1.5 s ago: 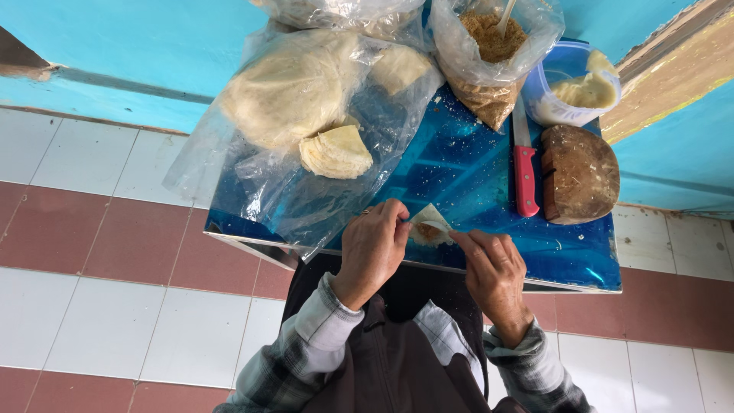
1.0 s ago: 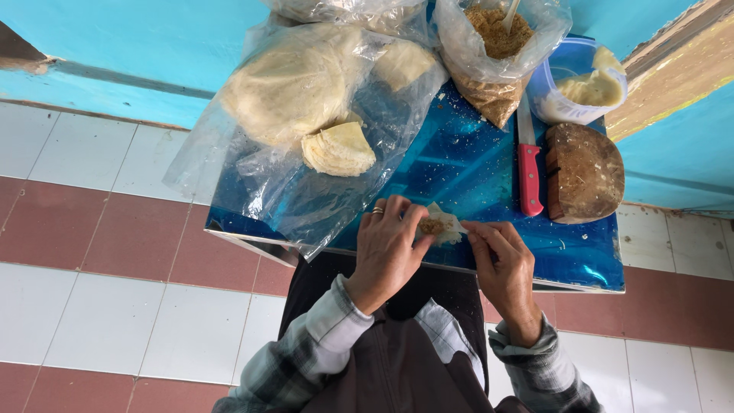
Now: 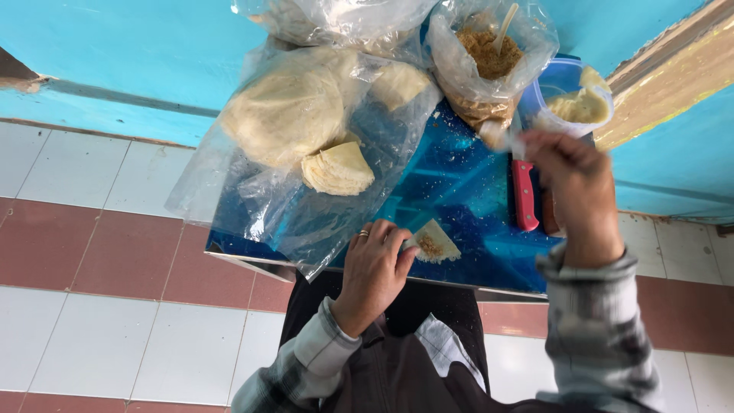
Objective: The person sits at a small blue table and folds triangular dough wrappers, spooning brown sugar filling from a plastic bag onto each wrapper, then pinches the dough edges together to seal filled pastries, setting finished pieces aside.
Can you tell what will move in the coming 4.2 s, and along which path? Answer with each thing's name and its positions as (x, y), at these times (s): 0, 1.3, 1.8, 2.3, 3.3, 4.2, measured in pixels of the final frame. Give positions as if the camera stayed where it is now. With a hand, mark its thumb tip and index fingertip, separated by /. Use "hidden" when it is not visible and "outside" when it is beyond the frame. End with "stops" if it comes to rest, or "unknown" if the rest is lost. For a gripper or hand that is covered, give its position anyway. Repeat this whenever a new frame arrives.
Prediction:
small clear plastic spoon: (507, 141) (510, 68) stops
left hand: (415, 250)/(408, 241) (423, 250)/(416, 247) (433, 253)/(430, 234) (429, 257)/(435, 246) (432, 232)/(427, 224) (433, 240)/(432, 231)
right hand: (537, 154)/(529, 145) (453, 257)/(465, 244) (448, 263)/(458, 247) (444, 271)/(444, 249) (440, 256)/(443, 244) (439, 239)/(444, 229)

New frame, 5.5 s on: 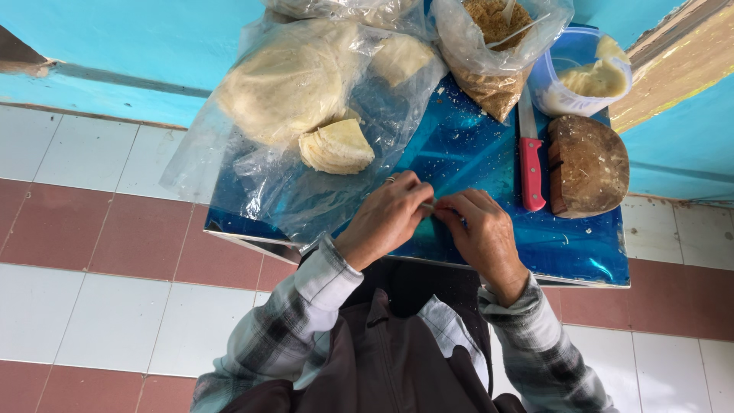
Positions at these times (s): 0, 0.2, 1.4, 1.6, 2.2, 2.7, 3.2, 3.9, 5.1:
triangular dough wrapper: hidden hidden hidden hidden hidden (359, 144) (344, 135) (352, 132) (441, 216)
right hand: (439, 212)/(441, 201) (440, 209)/(444, 197) (498, 215)/(502, 194) (499, 228)/(503, 208) (477, 235)/(475, 219) (364, 148)/(362, 131) (350, 148)/(351, 136) (358, 127)/(358, 126) (492, 212)/(480, 201)

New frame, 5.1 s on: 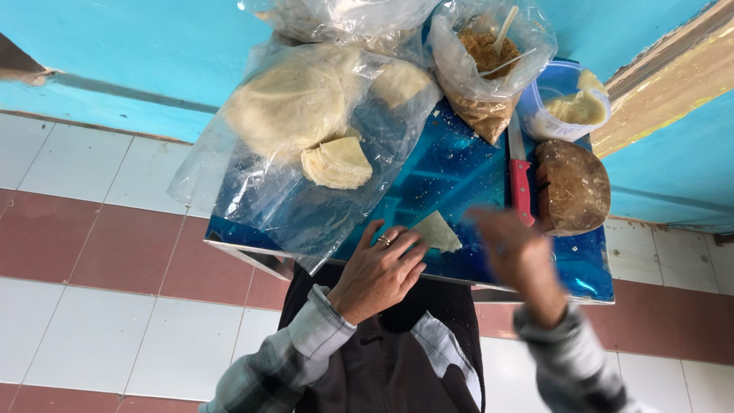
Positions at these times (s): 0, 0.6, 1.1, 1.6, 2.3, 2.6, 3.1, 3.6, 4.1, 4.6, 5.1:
small clear plastic spoon: (503, 65) (503, 65) (503, 65) (503, 65) (503, 65) (503, 65) (503, 65) (503, 65) (490, 64) (489, 63) (481, 67)
right hand: (484, 229)/(473, 219) (555, 118)/(560, 101) (573, 136)/(556, 120) (477, 238)/(443, 215) (460, 238)/(430, 220) (491, 231)/(452, 215) (475, 231)/(441, 214) (489, 238)/(465, 231) (508, 53)/(509, 55) (505, 46)/(509, 52) (490, 55)/(487, 53)

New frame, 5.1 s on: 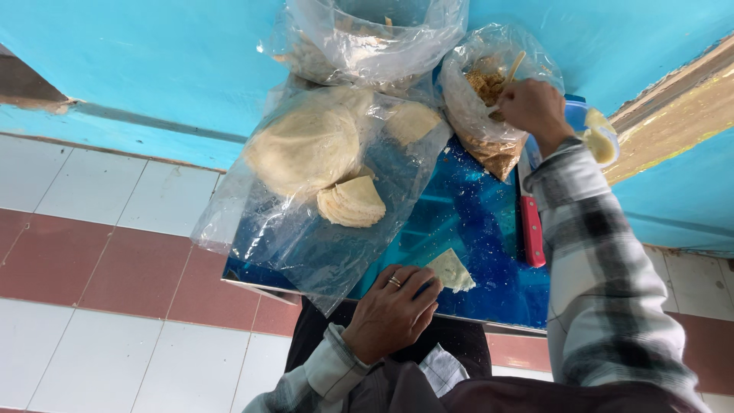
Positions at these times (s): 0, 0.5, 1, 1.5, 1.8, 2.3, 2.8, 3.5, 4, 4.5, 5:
small clear plastic spoon: (495, 109) (522, 103) (478, 261) (471, 288) (470, 290) (473, 293) (525, 214) (500, 133) stops
left hand: (435, 307)/(437, 286) (424, 287)/(430, 273) (421, 290)/(423, 279) (441, 296)/(440, 273) (445, 291)/(443, 269) (441, 294)/(441, 274) (447, 292)/(444, 284) (427, 293)/(421, 288) (443, 296)/(438, 291) stops
right hand: (504, 98)/(501, 95) (537, 101)/(531, 106) (505, 261)/(497, 260) (489, 291)/(488, 286) (487, 294)/(485, 289) (491, 300)/(488, 293) (563, 227)/(556, 225) (467, 300)/(476, 290) (465, 296)/(479, 287) (466, 301)/(475, 296) (457, 301)/(462, 290)

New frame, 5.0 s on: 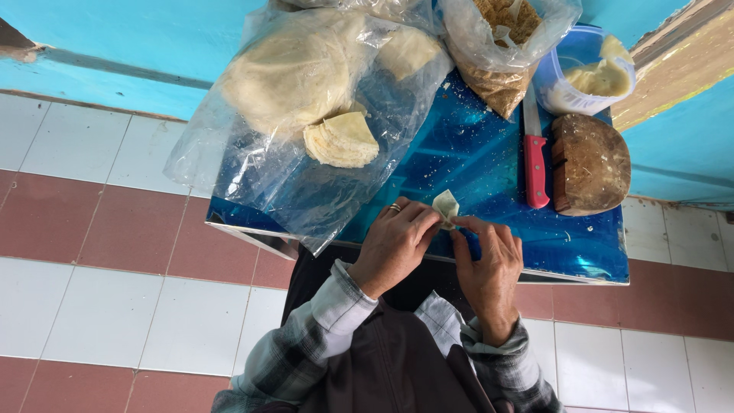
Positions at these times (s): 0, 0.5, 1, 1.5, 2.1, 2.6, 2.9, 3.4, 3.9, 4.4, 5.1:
triangular dough wrapper: (446, 210) (446, 205) (444, 205) (443, 203) (441, 200) (444, 196) (446, 197) (448, 191) (454, 155) hidden hidden
left hand: (437, 229)/(439, 218) (427, 221)/(437, 212) (435, 210)/(436, 208) (438, 212)/(439, 202) (435, 202)/(438, 196) (429, 200)/(437, 197) (434, 204)/(438, 199) (434, 195)/(438, 189) (438, 152)/(442, 139) outside (353, 114)/(356, 109)
right hand: (454, 231)/(461, 218) (448, 232)/(448, 215) (443, 215)/(451, 204) (444, 211)/(448, 201) (447, 210)/(452, 202) (446, 210)/(453, 202) (450, 202)/(454, 193) (459, 196)/(455, 185) (489, 192)/(495, 168) (487, 196)/(489, 177) (366, 128)/(361, 111)

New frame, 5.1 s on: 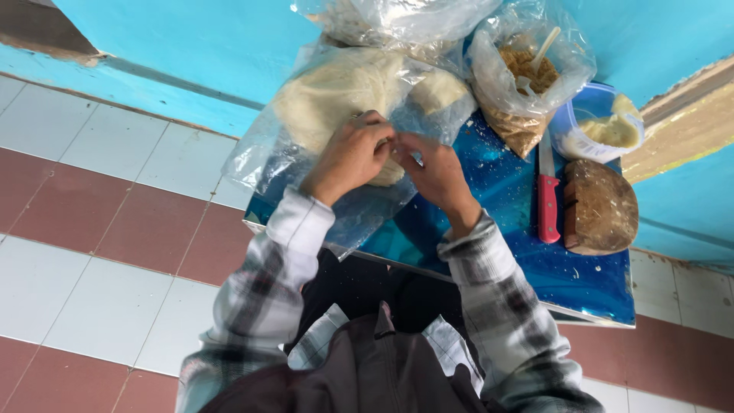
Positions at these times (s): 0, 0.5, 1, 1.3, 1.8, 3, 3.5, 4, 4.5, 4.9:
triangular dough wrapper: hidden (375, 149) (379, 149) (439, 130) (452, 226) stops
left hand: (386, 143)/(389, 139) (361, 167)/(366, 154) (371, 183)/(380, 155) (368, 185)/(375, 160) (410, 234)/(422, 210) (433, 242)/(436, 229) (431, 245)/(434, 232) (430, 244)/(432, 232) stops
right hand: (396, 156)/(393, 141) (380, 160)/(385, 148) (391, 154)/(391, 150) (455, 130)/(455, 126) (455, 247)/(452, 232) (585, 163)/(581, 137) (490, 231)/(455, 212) (484, 220)/(452, 207) (497, 233)/(463, 221) (468, 234)/(477, 229)

